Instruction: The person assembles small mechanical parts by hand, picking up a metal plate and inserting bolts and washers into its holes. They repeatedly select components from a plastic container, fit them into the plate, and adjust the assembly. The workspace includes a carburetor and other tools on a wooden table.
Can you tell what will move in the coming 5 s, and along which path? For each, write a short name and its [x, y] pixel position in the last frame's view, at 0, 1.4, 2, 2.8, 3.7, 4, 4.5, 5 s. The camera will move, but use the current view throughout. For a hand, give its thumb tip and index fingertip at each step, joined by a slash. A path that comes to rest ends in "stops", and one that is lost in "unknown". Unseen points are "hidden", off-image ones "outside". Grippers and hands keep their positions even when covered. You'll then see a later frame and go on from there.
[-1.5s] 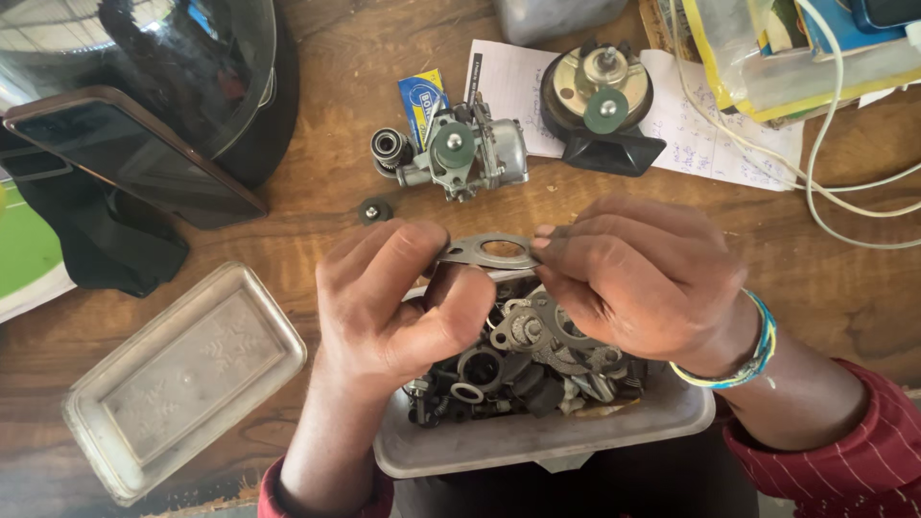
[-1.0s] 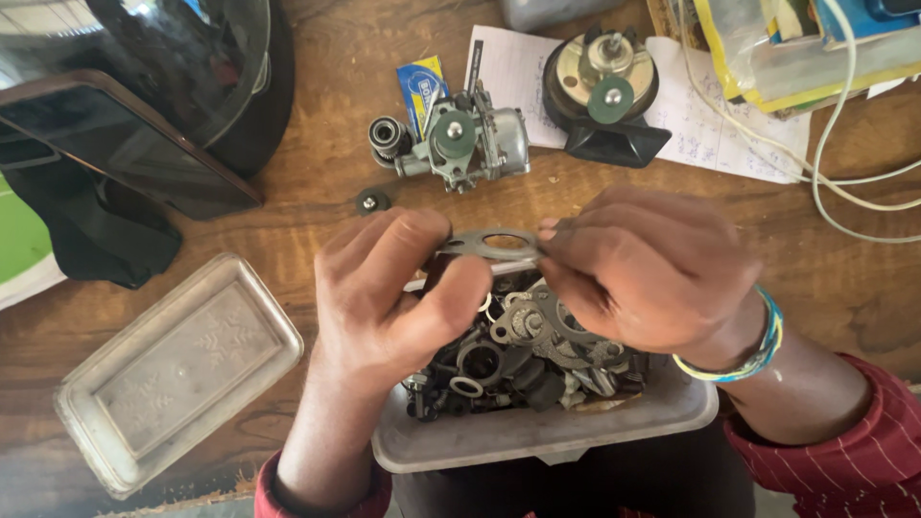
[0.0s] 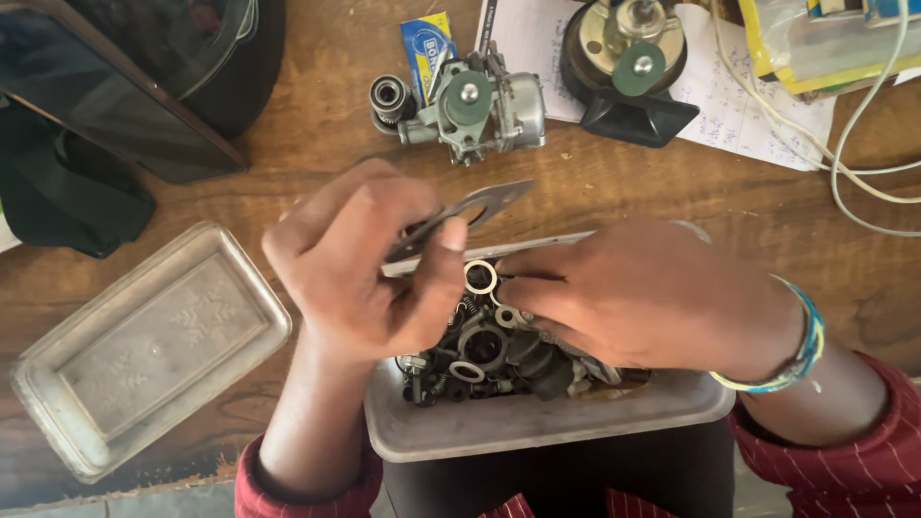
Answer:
thin grey metal gasket: [460, 216] [403, 237] [435, 278] [425, 297] [426, 283] [470, 289] [469, 279] [468, 268]
dimpled silver flange gasket: hidden [515, 299] [503, 276] [443, 228] [410, 172] [454, 203] [442, 194] [475, 203]
dimpled silver flange gasket: hidden hidden hidden hidden [512, 275] [525, 281] [531, 271] [529, 269]
left hand: [448, 213]/[422, 209] [426, 223]/[381, 260] [383, 153]/[488, 202] [415, 228]/[432, 239] [343, 135]/[416, 120] [438, 169]/[473, 162] [442, 166]/[453, 162] [497, 198]/[478, 190]
right hand: [548, 322]/[515, 299] [519, 317]/[524, 292] [526, 246]/[522, 213] [520, 336]/[495, 313] [532, 273]/[542, 239] [510, 278]/[543, 230] [518, 270]/[531, 225] [522, 269]/[533, 252]

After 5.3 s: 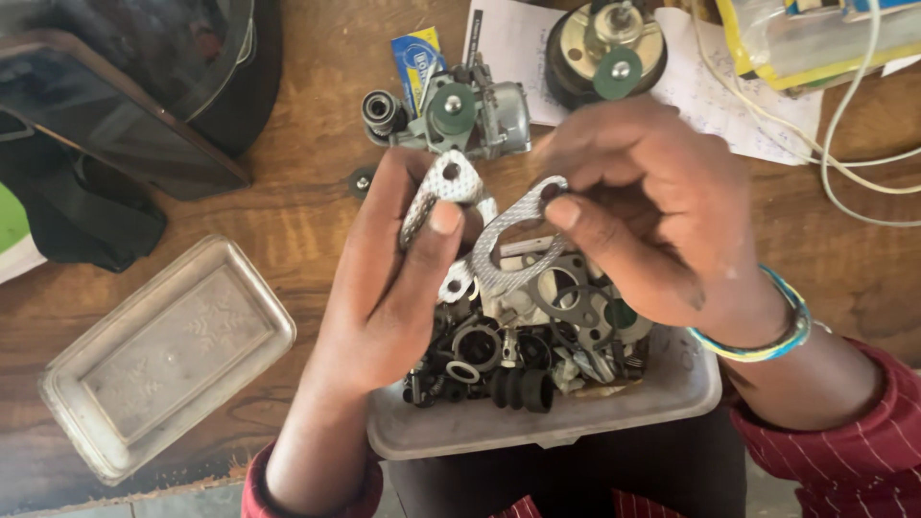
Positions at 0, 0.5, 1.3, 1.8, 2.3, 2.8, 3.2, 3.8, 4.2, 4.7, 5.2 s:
thin grey metal gasket: [460, 273] [450, 306] [437, 346] [434, 347] [438, 350] [379, 320] [388, 312] [355, 315] [361, 323] [369, 310] [370, 311]
dimpled silver flange gasket: [443, 201] [492, 257] [489, 261] [488, 267] [483, 273] [368, 208] [357, 190] [310, 201] [320, 205] [335, 199] [333, 198]
dimpled silver flange gasket: [520, 237] [502, 276] [492, 269] [490, 274] [486, 280] [369, 212] [357, 192] [310, 203] [321, 207] [336, 201] [334, 200]
left hand: [449, 205]/[463, 191] [455, 256]/[517, 217] [443, 235]/[493, 255] [453, 230]/[518, 250] [442, 241]/[493, 255] [269, 174]/[415, 204] [277, 175]/[392, 187] [229, 178]/[359, 201] [265, 184]/[335, 196] [283, 184]/[353, 189] [280, 186]/[349, 195]
right hand: [570, 195]/[566, 148] [532, 246]/[535, 196] [529, 242]/[535, 203] [550, 222]/[528, 209] [553, 224]/[534, 215] [537, 233]/[550, 229] [489, 396]/[486, 390] [483, 321]/[462, 297] [459, 335]/[456, 325] [466, 328]/[461, 311] [497, 339]/[473, 278]

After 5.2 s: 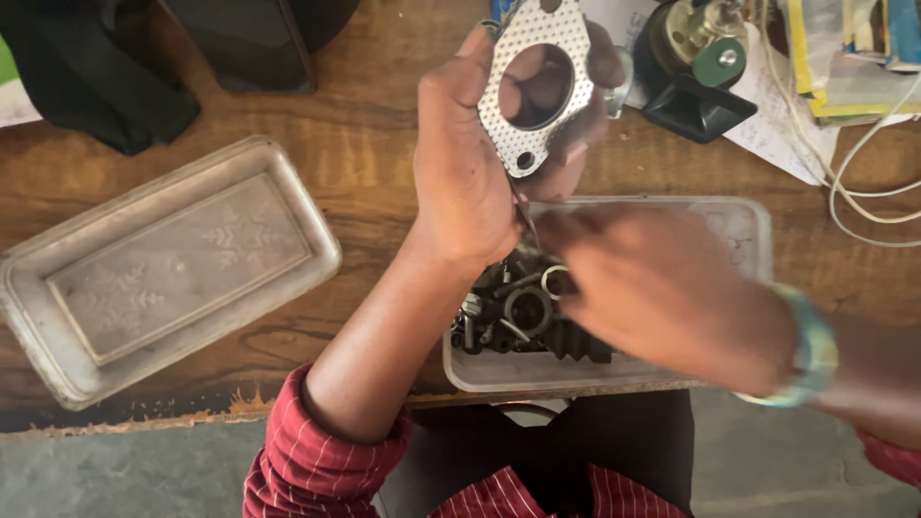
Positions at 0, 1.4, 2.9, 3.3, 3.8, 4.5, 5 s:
thin grey metal gasket: [525, 219] [614, 225] hidden hidden [578, 199] [585, 202] [565, 212]
dimpled silver flange gasket: [535, 83] [643, 149] [661, 235] [675, 211] [606, 47] [637, 81] [633, 89]
dimpled silver flange gasket: [535, 86] [645, 154] [665, 237] [680, 214] [610, 49] [640, 84] [635, 92]
dark hex bolt: hidden [684, 146] [671, 177] [670, 153] outside outside [605, 7]
left hand: [476, 56]/[556, 84] [679, 93]/[650, 145] [651, 306]/[641, 231] [655, 280]/[662, 228] [554, 111]/[633, 18] [615, 152]/[664, 93] [596, 154]/[651, 100]
right hand: [572, 292]/[555, 229] [714, 203]/[760, 185] [726, 227]/[718, 180] [767, 209]/[751, 141] [581, 270]/[559, 254] [541, 259]/[540, 247] [544, 272]/[537, 252]

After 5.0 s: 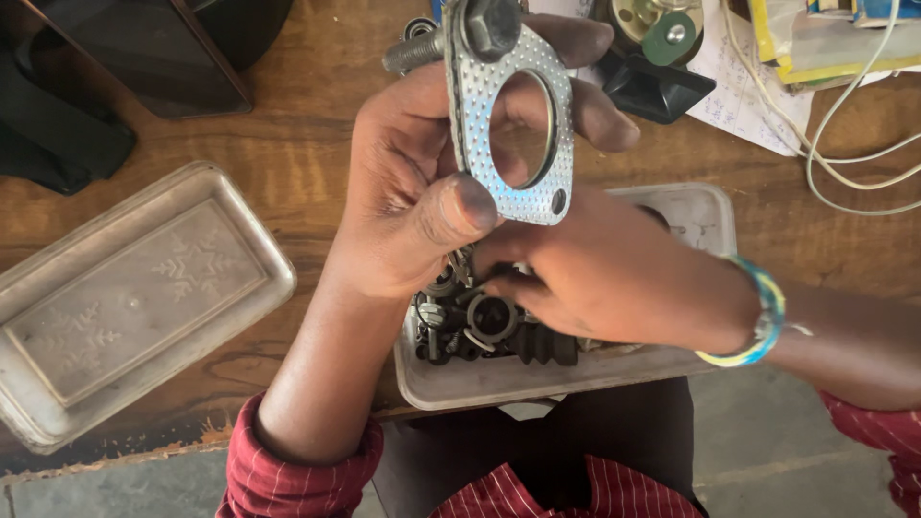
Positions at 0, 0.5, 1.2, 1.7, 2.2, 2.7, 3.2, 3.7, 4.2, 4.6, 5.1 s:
thin grey metal gasket: [460, 265] [459, 267] [457, 270] [458, 256] [468, 246] hidden hidden hidden [457, 203] [458, 202] [457, 192]
dimpled silver flange gasket: [515, 122] [528, 124] [513, 116] [483, 113] [491, 120] [487, 98] [496, 58] outside outside [541, 11] [520, 38]
dimpled silver flange gasket: [518, 125] [532, 128] [518, 119] [483, 113] [491, 120] [487, 98] [496, 58] outside outside [541, 11] [520, 38]
dark hex bolt: [463, 36] [473, 45] [464, 37] [386, 65] [384, 82] [379, 50] [367, 36] [413, 48] [397, 17] [424, 28] [408, 40]
dark hex bolt: hidden hidden hidden [655, 145] [598, 178] [575, 169] [568, 146] [636, 48] [637, 22] [623, 40] [606, 69]
left hand: [470, 209]/[551, 123] [494, 219]/[566, 137] [467, 207]/[545, 129] [445, 201]/[529, 20] [454, 210]/[522, 44] [443, 195]/[520, 10] [440, 141]/[511, 13] [495, 66]/[520, 46] [472, 53]/[455, 4] [455, 48]/[452, 27] [446, 36]/[450, 40]
right hand: [498, 292]/[488, 273] [511, 271]/[510, 266] [535, 272]/[529, 243] [719, 182]/[701, 118] [636, 228]/[658, 155] [578, 208]/[633, 137] [588, 140]/[635, 71] outside outside outside/[626, 7] [630, 33]/[596, 57]

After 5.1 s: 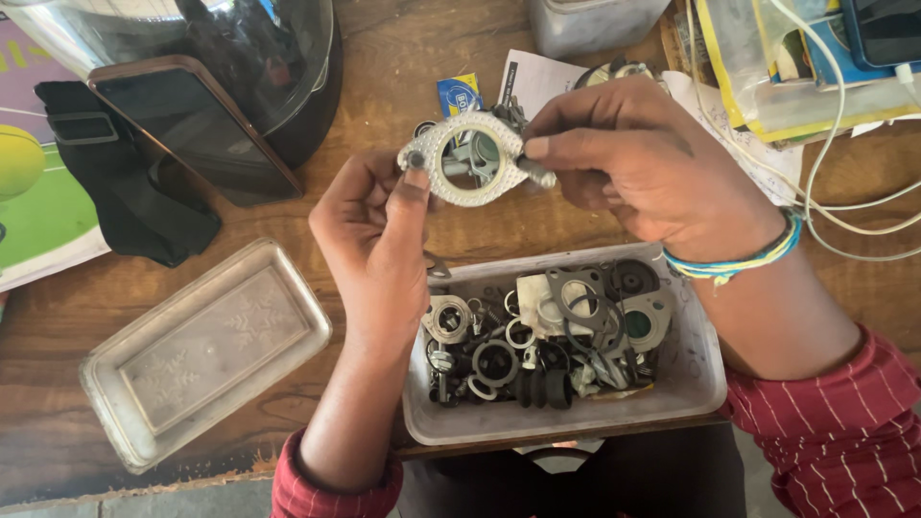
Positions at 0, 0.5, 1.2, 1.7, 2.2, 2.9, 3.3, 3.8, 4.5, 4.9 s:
dimpled silver flange gasket: [469, 160] [501, 155] [752, 245] [707, 254] [692, 252] [695, 243] [688, 241] [699, 243] [681, 229] [678, 233]
dimpled silver flange gasket: [469, 160] [501, 155] [752, 245] [707, 254] [692, 252] [695, 243] [688, 241] [699, 243] [681, 229] [678, 233]
dark hex bolt: [414, 160] [439, 164] [597, 202] [597, 202] [597, 202] [597, 202] [597, 202] [613, 211] [655, 202] [653, 206]
dark hex bolt: [535, 171] [581, 152] [824, 263] [756, 269] [745, 244] hidden hidden hidden [714, 267] [717, 276]
plastic container of small parts: [563, 347] [563, 347] [563, 347] [559, 329] [549, 385] [530, 380] stops
left hand: [417, 165]/[422, 166] [459, 182]/[458, 167] [490, 200]/[494, 190] [533, 263]/[526, 241] [528, 335]/[532, 310] [524, 273]/[534, 245] [577, 217]/[553, 210] [595, 222]/[588, 207] [647, 219]/[654, 196] [650, 223]/[661, 200]
right hand: [545, 148]/[529, 164] [586, 136]/[562, 142] [836, 254]/[807, 262] [772, 254]/[770, 255] [753, 239]/[766, 229] [745, 255]/[737, 219] [746, 267]/[737, 246] [758, 281]/[739, 253] [715, 298]/[740, 256] [714, 293]/[732, 262]

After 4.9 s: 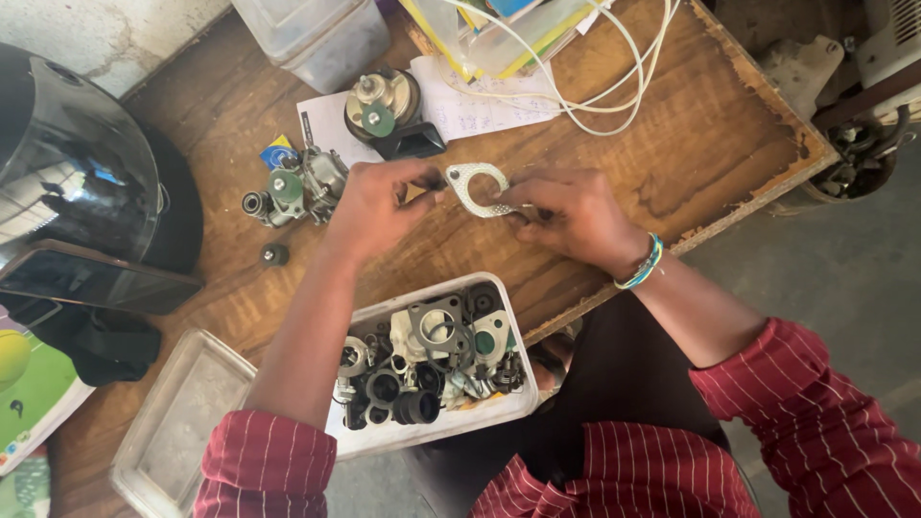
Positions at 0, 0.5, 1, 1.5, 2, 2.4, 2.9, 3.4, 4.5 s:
dimpled silver flange gasket: [481, 189] [471, 206] [472, 204] [460, 180] stops
dimpled silver flange gasket: [481, 189] [471, 206] [472, 204] [460, 180] stops
dark hex bolt: [436, 184] [441, 198] [438, 205] [429, 185] stops
dark hex bolt: [515, 210] [504, 203] [494, 197] [479, 173] [479, 173] [479, 173] [479, 173] [479, 173] hidden
smooth grey flange plate: [486, 340] [486, 340] [486, 340] [486, 340] [495, 307] [502, 281] [510, 250] [380, 317] [327, 371]
left hand: [440, 199]/[438, 176] [447, 215]/[445, 188] [441, 217]/[435, 198] [437, 200]/[413, 170] [368, 306]/[365, 260] [307, 270]/[289, 247] [301, 273]/[275, 252] [309, 273]/[283, 252] [284, 254]/[268, 252]
right hand: [518, 225]/[502, 199] [513, 238]/[495, 206] [509, 210]/[481, 181] [528, 201]/[513, 163] [444, 329]/[436, 325] [356, 260]/[344, 248] [503, 245]/[481, 238] [364, 313]/[356, 297] [337, 341]/[317, 328]

